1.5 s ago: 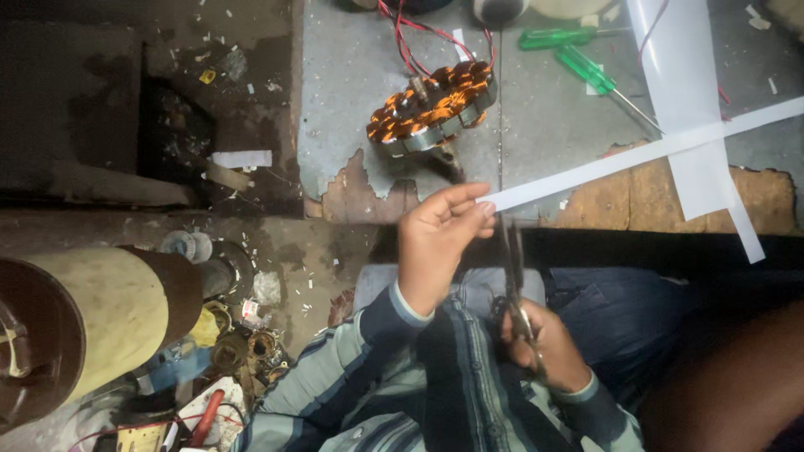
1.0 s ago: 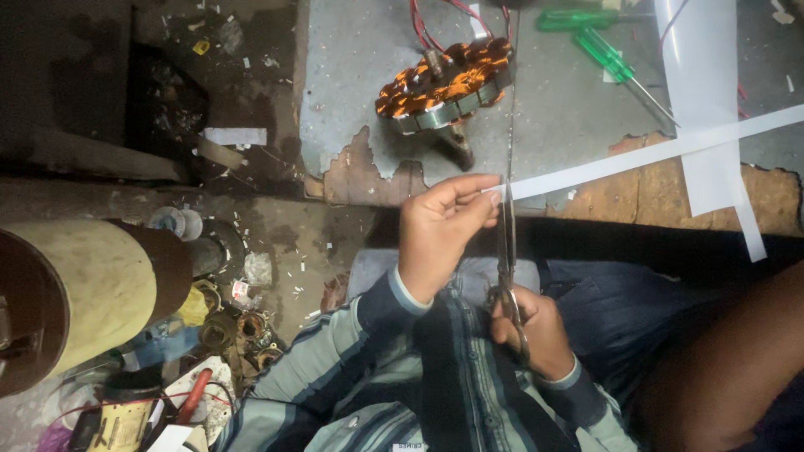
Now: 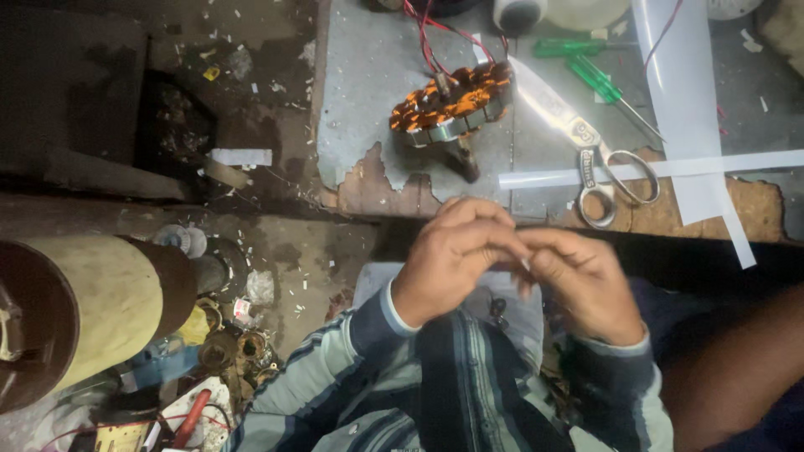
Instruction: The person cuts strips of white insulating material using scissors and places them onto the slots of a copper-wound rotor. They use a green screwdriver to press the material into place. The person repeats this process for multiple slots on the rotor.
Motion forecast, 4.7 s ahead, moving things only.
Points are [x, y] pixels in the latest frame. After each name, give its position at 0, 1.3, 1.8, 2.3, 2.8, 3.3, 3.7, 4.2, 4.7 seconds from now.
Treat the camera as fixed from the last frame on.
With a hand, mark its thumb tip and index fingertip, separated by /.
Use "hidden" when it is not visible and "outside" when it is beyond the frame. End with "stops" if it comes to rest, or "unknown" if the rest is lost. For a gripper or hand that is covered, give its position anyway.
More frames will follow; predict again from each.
copper-wound rotor: [452, 104] [471, 173] [475, 172] [474, 171] [483, 183] [491, 204] [492, 210] [484, 227] [487, 229]
small white insulation piece: hidden [514, 176] [506, 173] [497, 168] [501, 189] [503, 208] [503, 214] [500, 232] [500, 229]
left hand: [508, 255]/[518, 248] [483, 192]/[483, 141] [495, 183]/[483, 149] [488, 185]/[483, 149] [491, 211]/[485, 161] [497, 219]/[491, 180] [498, 229]/[494, 186] [496, 255]/[494, 214] [503, 258]/[498, 214]
right hand: [537, 253]/[522, 242] [539, 178]/[531, 161] [527, 181]/[525, 178] [512, 192]/[501, 177] [517, 194]/[520, 154] [513, 214]/[515, 173] [510, 223]/[515, 185] [505, 251]/[513, 210] [517, 260]/[515, 209]

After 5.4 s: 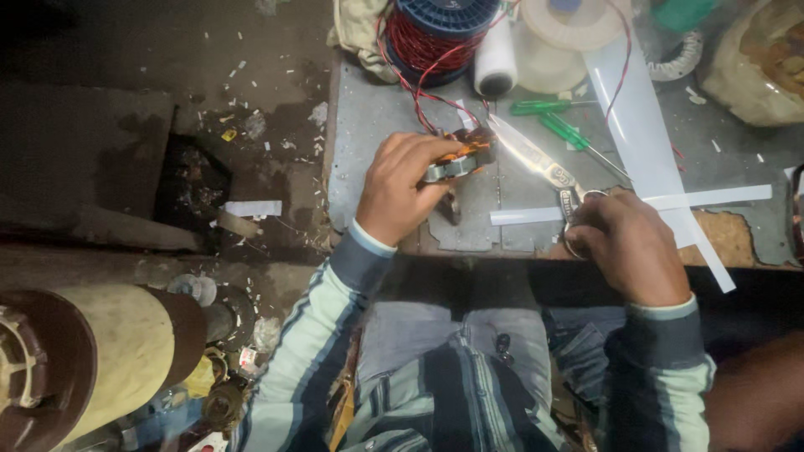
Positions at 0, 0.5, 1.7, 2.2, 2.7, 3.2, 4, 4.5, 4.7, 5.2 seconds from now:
copper-wound rotor: [447, 161] [443, 150] [443, 150] [443, 150] [443, 150] [443, 150] [443, 150] [463, 149] [459, 163] [455, 206]
metal scissors: [555, 175] [556, 179] [524, 304] [592, 263] [498, 300] [498, 307] [576, 193] [547, 168] stops
long white insulation strip: [643, 203] [643, 203] [524, 242] [646, 169] [599, 193] [600, 202] [638, 202] stops
large green screwdriver: [580, 142] [580, 142] [580, 142] [580, 142] [580, 142] [580, 142] [580, 142] [576, 130] [618, 119] [600, 170]
left hand: [455, 174]/[459, 141] [492, 272]/[498, 226] [490, 232]/[489, 206] [468, 237]/[466, 221] [479, 245]/[481, 229] [476, 244]/[479, 231] [482, 229]/[486, 197] [479, 170]/[488, 121] [476, 173]/[473, 137] [468, 220]/[464, 176]
right hand: [578, 233]/[585, 217] [585, 229]/[592, 208] [509, 352]/[506, 335] [569, 319]/[546, 308] [489, 365]/[496, 354] [493, 363]/[500, 362] [587, 242]/[598, 221] [582, 139]/[594, 130] [614, 132]/[633, 117] [590, 171]/[600, 151]

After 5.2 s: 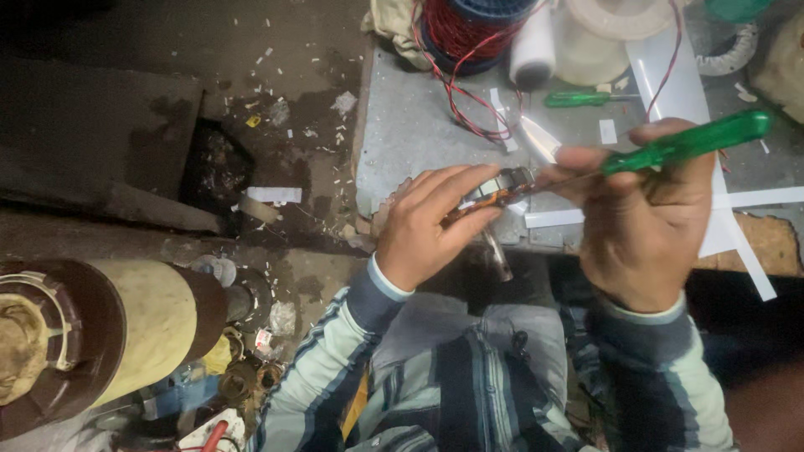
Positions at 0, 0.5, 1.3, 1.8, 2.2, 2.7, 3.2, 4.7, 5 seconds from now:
large green screwdriver: [634, 161] [567, 177] [588, 220] [599, 158] stops
small white insulation piece: [518, 207] [518, 207] [518, 207] [518, 207] [515, 201] [509, 191] [499, 200] [481, 202] [491, 207]
left hand: [490, 211]/[488, 166] [488, 212]/[487, 167] [488, 207]/[487, 171] [483, 210]/[478, 173] [482, 212]/[478, 174] [483, 211]/[479, 171] [486, 213]/[481, 177] [481, 215]/[478, 181] [487, 226]/[482, 185]
right hand: [623, 162]/[634, 142] [547, 192]/[570, 161] [575, 224]/[575, 199] [548, 198]/[551, 192] [523, 242]/[525, 228] [533, 199]/[526, 185] [515, 204]/[513, 202] [512, 224]/[490, 207] [510, 216]/[504, 180]

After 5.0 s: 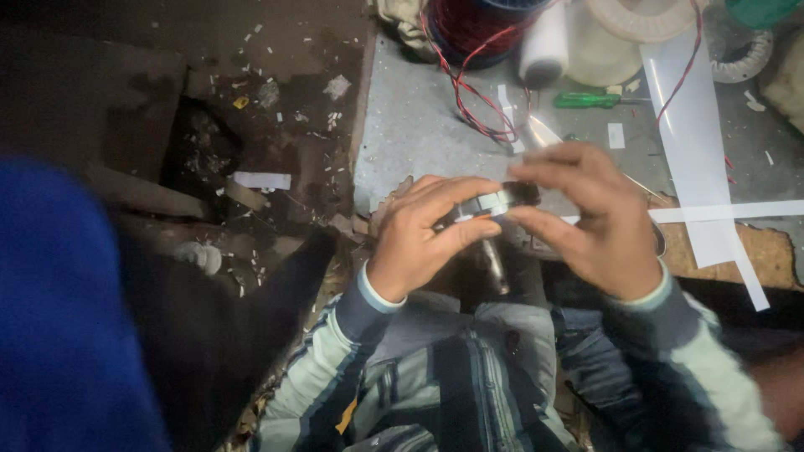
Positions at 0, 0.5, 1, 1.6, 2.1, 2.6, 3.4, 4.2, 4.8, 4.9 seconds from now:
copper-wound rotor: [485, 205] [485, 237] [474, 242] [489, 234] [469, 160] [475, 136] stops
metal scissors: [545, 136] [545, 136] [545, 136] [545, 136] [581, 194] [589, 191] [604, 303] [513, 296] [514, 300] [529, 293]
long white insulation strip: [678, 215] [678, 215] [678, 215] [678, 215] [678, 215] [678, 215] [648, 233] [640, 218] [655, 209] [662, 214]
small white insulation piece: [499, 208] [498, 245] [497, 252] [506, 229] hidden hidden hidden hidden hidden hidden
left hand: [493, 228]/[490, 185] [491, 260]/[486, 225] [490, 278]/[489, 236] [497, 253]/[494, 208] [484, 182]/[484, 140] [522, 269]/[518, 223] [513, 252]/[512, 237] [508, 236]/[511, 218] stops
right hand: [517, 219]/[514, 182] [503, 260]/[508, 219] [502, 279]/[507, 234] [506, 254]/[516, 207] [602, 269]/[604, 256] [609, 248]/[612, 233] [546, 350]/[552, 331] [487, 352]/[495, 342] [490, 347]/[498, 348] [499, 340]/[508, 336]

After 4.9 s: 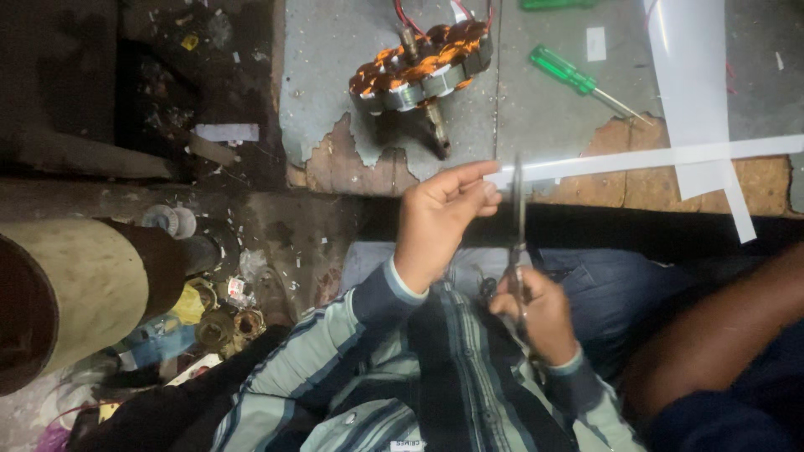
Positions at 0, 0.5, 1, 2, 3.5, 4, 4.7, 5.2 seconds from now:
copper-wound rotor: [421, 69] [421, 69] [421, 69] [435, 167] [439, 166] [422, 162] [407, 158] [422, 128]
metal scissors: [518, 251] [580, 149] [562, 114] stops
long white insulation strip: [653, 158] [689, 172] stops
large green screwdriver: [585, 85] [585, 85] [599, 89] [633, 126] [626, 119] [609, 45] [526, 49] [526, 49]
small white insulation piece: [494, 181] [480, 149] [466, 116] [466, 116] [466, 116] [466, 116] [481, 187] [542, 196]
left hand: [486, 187]/[492, 166] [462, 193]/[472, 148] [405, 139]/[405, 102] [438, 187]/[430, 136] [454, 181]/[444, 136] [413, 187]/[403, 142] [398, 178]/[389, 137] [445, 154]/[443, 116]
right hand: [489, 300]/[500, 295] [599, 209]/[613, 184] [615, 120]/[621, 105] [605, 156]/[627, 105] [601, 130]/[639, 93] [588, 64]/[610, 39] [491, 215]/[493, 206] [534, 211]/[537, 197]

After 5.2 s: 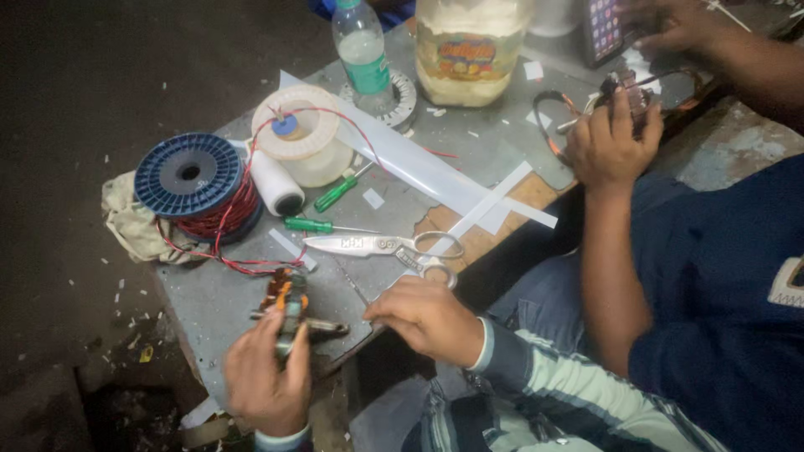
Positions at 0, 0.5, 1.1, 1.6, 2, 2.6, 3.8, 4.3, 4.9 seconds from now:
copper-wound rotor: [284, 314] [286, 295] [286, 295] [286, 295] [286, 295] [286, 295] [286, 295] [299, 294] [307, 308]
metal scissors: [387, 246] [387, 246] [389, 242] [415, 250] [408, 342] [408, 333] [416, 220] stops
small white insulation piece: [369, 315] [363, 328] [329, 307] [335, 299] [329, 295] [333, 292] [405, 325] [409, 322] [334, 282]
left hand: [299, 327]/[273, 311] [359, 346]/[360, 329] [314, 324]/[311, 307] [316, 320]/[313, 301] [315, 315]/[306, 290] [314, 312]/[311, 291] [303, 326]/[268, 311] [297, 311]/[259, 294] [295, 332]/[263, 312]
right hand: [378, 324]/[370, 316] [379, 331]/[378, 320] [438, 287]/[421, 266] [426, 295]/[428, 274] [422, 410]/[415, 384] [403, 401]/[419, 383] [417, 331]/[411, 324] [417, 325]/[408, 315] [338, 290]/[327, 282]

